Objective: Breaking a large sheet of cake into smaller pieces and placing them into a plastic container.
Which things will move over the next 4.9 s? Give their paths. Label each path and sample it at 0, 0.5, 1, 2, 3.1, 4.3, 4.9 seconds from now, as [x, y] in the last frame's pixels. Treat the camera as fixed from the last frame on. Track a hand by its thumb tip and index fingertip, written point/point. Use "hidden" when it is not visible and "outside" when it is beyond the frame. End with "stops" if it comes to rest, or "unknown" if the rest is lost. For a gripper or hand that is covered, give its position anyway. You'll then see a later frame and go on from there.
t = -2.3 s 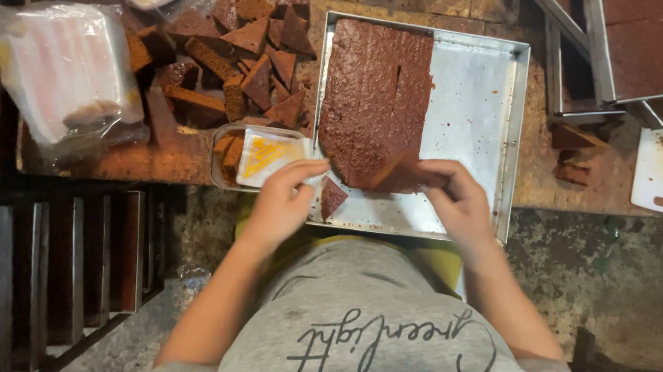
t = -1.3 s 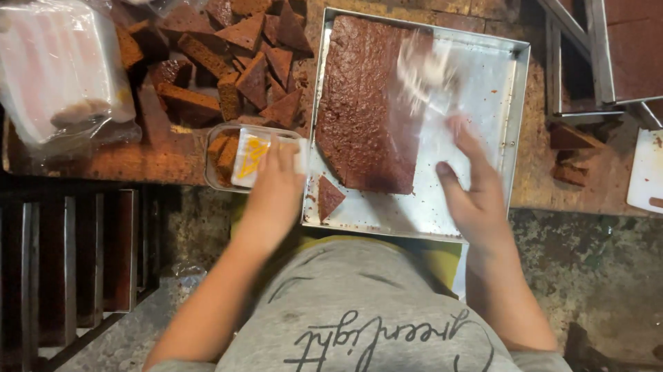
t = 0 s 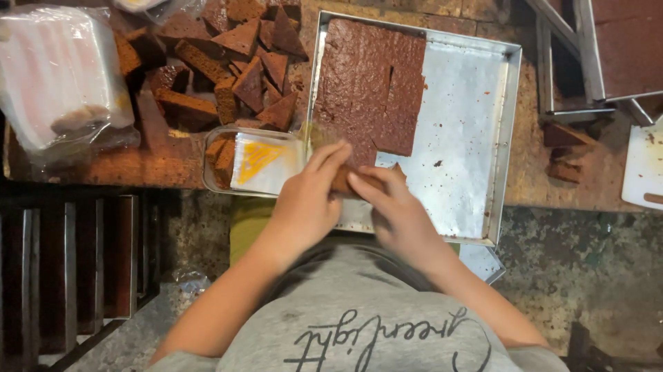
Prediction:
triangular cake piece: [396, 174] [396, 174] [329, 172] hidden hidden hidden hidden
triangular cake piece: hidden hidden hidden [405, 162] [339, 189] hidden hidden
triangular cake piece: hidden hidden hidden [420, 173] [406, 166] [371, 178] [379, 150]
left hand: [333, 193]/[350, 152] [288, 179]/[294, 172] [308, 191]/[319, 151] [288, 185]/[294, 172] [313, 189]/[332, 160] [295, 185]/[311, 160] [290, 175]/[303, 172]
right hand: [372, 202]/[352, 182] [423, 179]/[405, 155] [361, 200]/[337, 164] [421, 167]/[408, 153] [360, 198]/[343, 185] [380, 192]/[379, 166] [404, 175]/[400, 147]

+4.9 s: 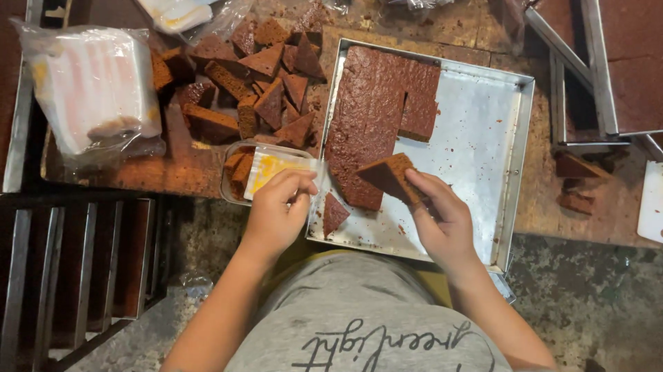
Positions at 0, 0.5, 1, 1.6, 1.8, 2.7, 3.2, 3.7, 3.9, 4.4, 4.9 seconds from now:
triangular cake piece: [392, 176] [352, 208] hidden hidden hidden hidden hidden hidden hidden hidden hidden
square cake chunk: hidden hidden hidden hidden hidden hidden [342, 143] [354, 162] [304, 33] [291, 10] [291, 10]
left hand: [305, 193]/[318, 191] [336, 217]/[353, 177] [307, 200]/[306, 197] [295, 193]/[274, 176] [295, 190]/[273, 170] [274, 176]/[260, 169] [282, 178]/[281, 174] [286, 187]/[282, 182] [287, 186]/[282, 186] [286, 184]/[286, 176] [288, 185]/[288, 178]
right hand: [415, 200]/[412, 174] [368, 219]/[348, 202] [364, 202]/[344, 173] [321, 187]/[335, 131] [347, 192]/[360, 137] [343, 141]/[353, 109] [391, 105]/[423, 64] [352, 179]/[360, 141] [346, 50]/[355, 33] [333, 88]/[365, 53] [371, 109]/[388, 76]

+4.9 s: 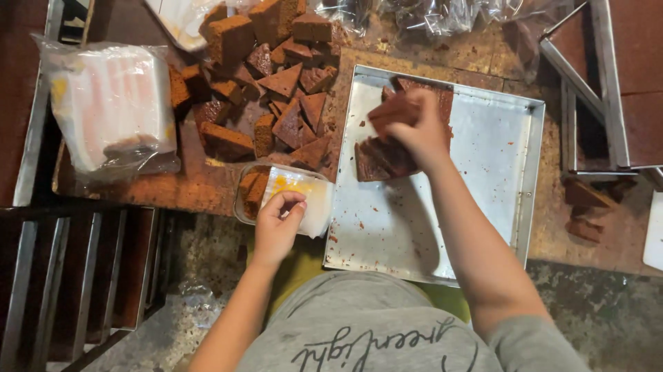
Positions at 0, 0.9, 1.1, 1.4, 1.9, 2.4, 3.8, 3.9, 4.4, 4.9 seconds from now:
triangular cake piece: hidden hidden hidden hidden hidden hidden [433, 152] [437, 152] [349, 217] hidden
left hand: [302, 204]/[303, 196] [335, 220]/[335, 205] [321, 223]/[317, 223] [330, 222]/[342, 207] [336, 220]/[336, 201] [315, 226]/[321, 219] [321, 236]/[334, 227] [326, 232]/[340, 221] [334, 231]/[350, 192] [318, 224]/[319, 216]
right hand: [388, 131]/[406, 99] [433, 184]/[423, 157] [437, 164]/[449, 117] [393, 207]/[385, 181] [400, 155]/[403, 110] [368, 119]/[372, 80] [438, 161]/[459, 155] [450, 162]/[467, 150] [375, 237]/[356, 214] [450, 153]/[455, 123]

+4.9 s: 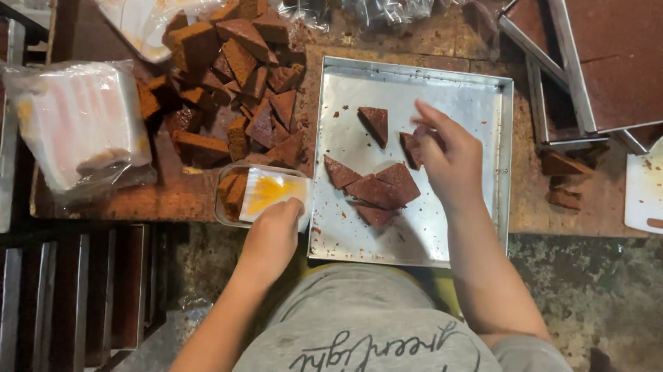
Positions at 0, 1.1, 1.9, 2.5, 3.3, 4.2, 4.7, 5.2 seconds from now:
left hand: [299, 220]/[299, 212] [299, 228]/[298, 221] [344, 218]/[356, 193] [288, 212]/[290, 210] [309, 215]/[310, 195] [344, 224]/[361, 203] [301, 215]/[300, 214] [297, 215]/[303, 179]
right hand: [416, 135]/[416, 105] [382, 180]/[378, 161] [368, 228]/[348, 206] [409, 212]/[397, 179] [386, 140]/[381, 117] [345, 206]/[352, 208] [338, 200]/[329, 175] [326, 207]/[310, 183]

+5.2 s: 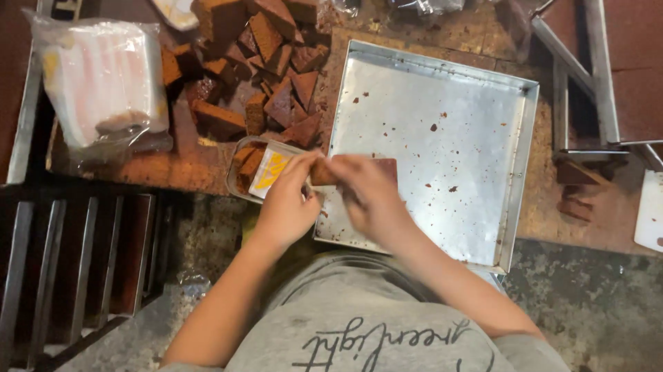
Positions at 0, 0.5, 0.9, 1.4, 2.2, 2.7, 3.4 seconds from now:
triangular cake piece: [385, 173] [385, 173] [389, 166] [363, 170] hidden hidden hidden
triangular cake piece: [382, 207] [382, 207] [382, 207] [382, 207] [382, 207] [395, 165] [353, 177]
clear plastic wrapper: hidden hidden hidden hidden hidden [286, 174] [344, 178]
left hand: [309, 194]/[318, 159] [300, 207]/[309, 198] [311, 211]/[312, 201] [314, 208]/[332, 171] [310, 207]/[306, 198] [303, 195]/[319, 164] [365, 224]/[390, 202]
right hand: [340, 188]/[326, 161] [488, 115]/[530, 75] [377, 169]/[390, 155] [387, 180]/[377, 146] [497, 139]/[560, 95] [387, 187]/[414, 153] [381, 192]/[388, 174]

